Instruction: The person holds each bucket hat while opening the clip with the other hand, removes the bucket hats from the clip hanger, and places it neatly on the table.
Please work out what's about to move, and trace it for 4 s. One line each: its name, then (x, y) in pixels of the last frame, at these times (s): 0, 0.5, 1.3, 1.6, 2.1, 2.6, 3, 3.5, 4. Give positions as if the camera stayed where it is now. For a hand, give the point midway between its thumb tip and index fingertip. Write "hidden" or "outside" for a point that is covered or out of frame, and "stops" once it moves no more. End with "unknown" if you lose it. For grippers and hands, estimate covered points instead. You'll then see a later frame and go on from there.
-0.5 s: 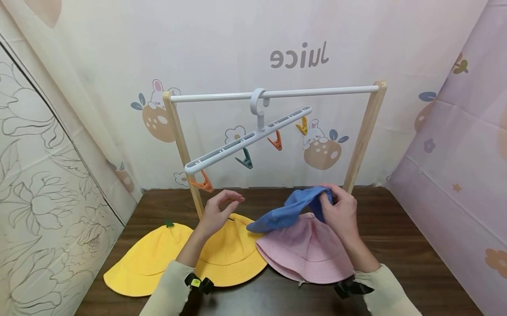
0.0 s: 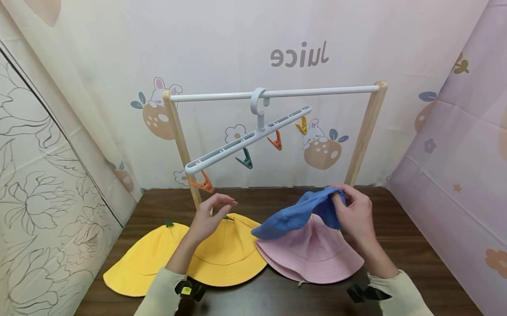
blue bucket hat: (303, 212) (314, 218) (331, 227) (339, 227) (354, 236) (369, 240) (385, 247) (384, 250) (378, 249)
left hand: (239, 205) (231, 210) (212, 215) (206, 215) (195, 215) (189, 216) (183, 215) (177, 217) (177, 218)
right hand: (341, 191) (353, 194) (370, 203) (377, 205) (390, 211) (405, 217) (418, 223) (413, 229) (406, 228)

